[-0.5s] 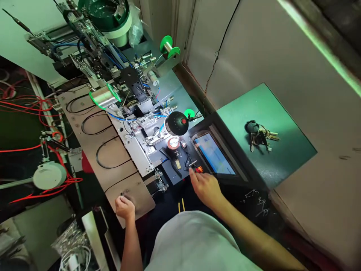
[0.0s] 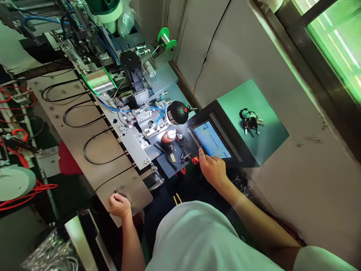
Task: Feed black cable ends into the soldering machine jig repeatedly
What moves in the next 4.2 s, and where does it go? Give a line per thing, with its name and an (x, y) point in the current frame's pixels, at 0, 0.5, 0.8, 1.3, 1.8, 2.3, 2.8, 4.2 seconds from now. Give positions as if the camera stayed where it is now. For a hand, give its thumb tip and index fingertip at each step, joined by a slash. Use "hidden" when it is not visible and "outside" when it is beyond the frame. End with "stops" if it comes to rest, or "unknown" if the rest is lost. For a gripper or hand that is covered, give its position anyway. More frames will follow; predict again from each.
right hand: (204, 159)/(199, 150) (209, 154)/(205, 144) (210, 155)/(206, 146) (221, 168)/(214, 161) (221, 169)/(215, 161) (222, 168)/(216, 160) (201, 153)/(197, 144) (192, 191)/(184, 193)

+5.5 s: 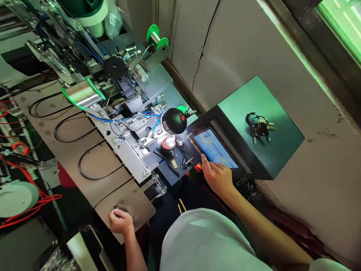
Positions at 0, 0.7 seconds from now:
right hand: (206, 163)/(202, 156) (215, 163)/(209, 156)

